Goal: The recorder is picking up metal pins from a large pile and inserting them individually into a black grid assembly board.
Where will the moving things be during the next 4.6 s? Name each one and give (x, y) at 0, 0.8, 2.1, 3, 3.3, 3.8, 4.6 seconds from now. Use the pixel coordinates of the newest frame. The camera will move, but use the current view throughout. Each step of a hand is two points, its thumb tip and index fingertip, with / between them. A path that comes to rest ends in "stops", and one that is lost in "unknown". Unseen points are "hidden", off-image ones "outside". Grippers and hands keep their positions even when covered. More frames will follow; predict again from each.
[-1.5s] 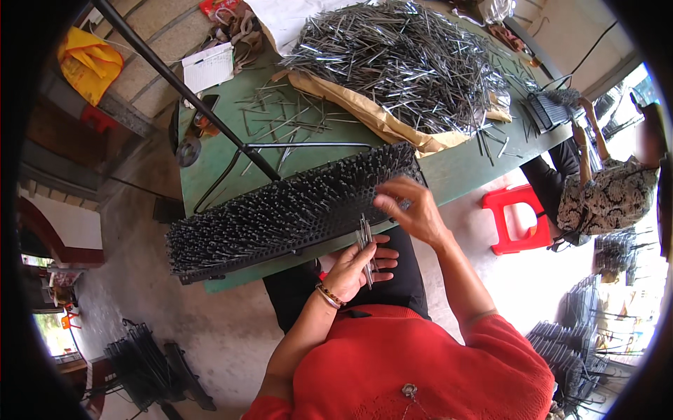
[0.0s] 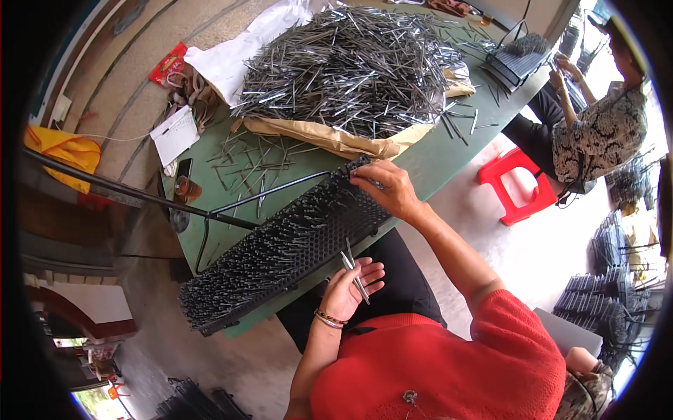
small bunch of metal pins: (354, 273) (355, 274) (364, 285) stops
left hand: (356, 267)/(370, 260) (357, 269)/(369, 258) (367, 271)/(381, 261) (367, 281)/(380, 262) (365, 272)/(378, 259) stops
right hand: (358, 181)/(358, 172) (353, 193)/(346, 182) (384, 178)/(386, 178) (364, 177)/(367, 165) (366, 170)/(364, 149) (369, 170)/(370, 150) (370, 181)/(367, 167)

